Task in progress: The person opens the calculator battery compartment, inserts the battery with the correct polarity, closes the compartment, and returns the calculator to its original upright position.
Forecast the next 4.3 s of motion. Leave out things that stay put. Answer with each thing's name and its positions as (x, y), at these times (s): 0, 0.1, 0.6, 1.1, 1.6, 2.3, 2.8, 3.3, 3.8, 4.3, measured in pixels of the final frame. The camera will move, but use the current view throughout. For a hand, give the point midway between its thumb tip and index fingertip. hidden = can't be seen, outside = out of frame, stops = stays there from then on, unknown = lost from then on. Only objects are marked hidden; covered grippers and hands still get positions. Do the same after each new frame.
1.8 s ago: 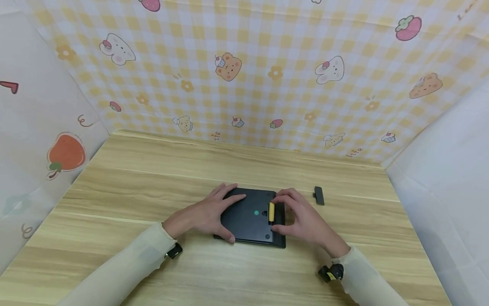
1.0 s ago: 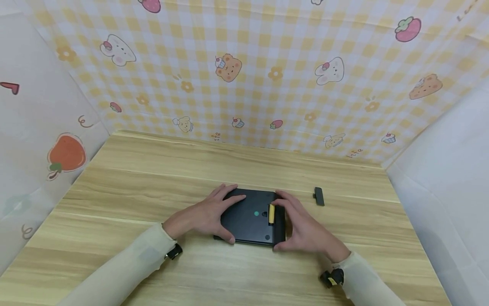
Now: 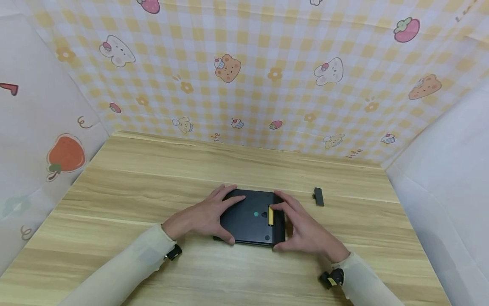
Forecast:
right hand: (269, 229) (269, 230) (269, 230) (269, 229) (268, 227) (268, 226) (270, 220) (271, 214) (275, 209) (284, 202)

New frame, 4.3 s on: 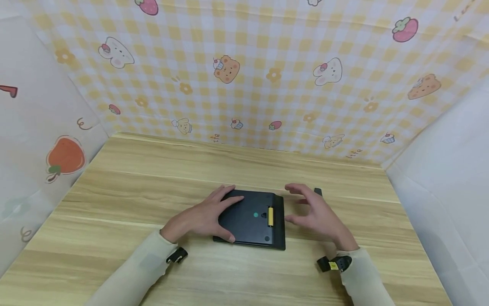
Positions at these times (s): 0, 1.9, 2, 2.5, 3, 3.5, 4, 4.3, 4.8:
right hand: (283, 203) (317, 192) (318, 193) (317, 195) (316, 197) (315, 196) (315, 196) (314, 197) (309, 198)

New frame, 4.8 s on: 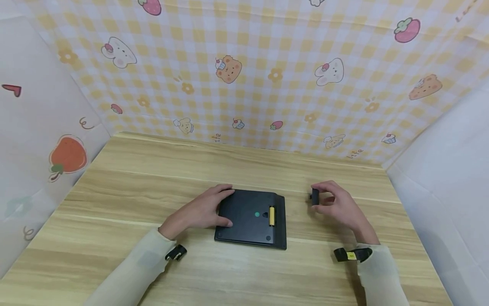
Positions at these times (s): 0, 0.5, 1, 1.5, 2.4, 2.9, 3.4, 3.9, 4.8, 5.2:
black battery cover: (315, 197) (308, 199) (302, 203) (295, 206) (284, 213) (279, 215) stops
right hand: (310, 198) (304, 201) (297, 204) (290, 209) (280, 215) (275, 216) (270, 215) stops

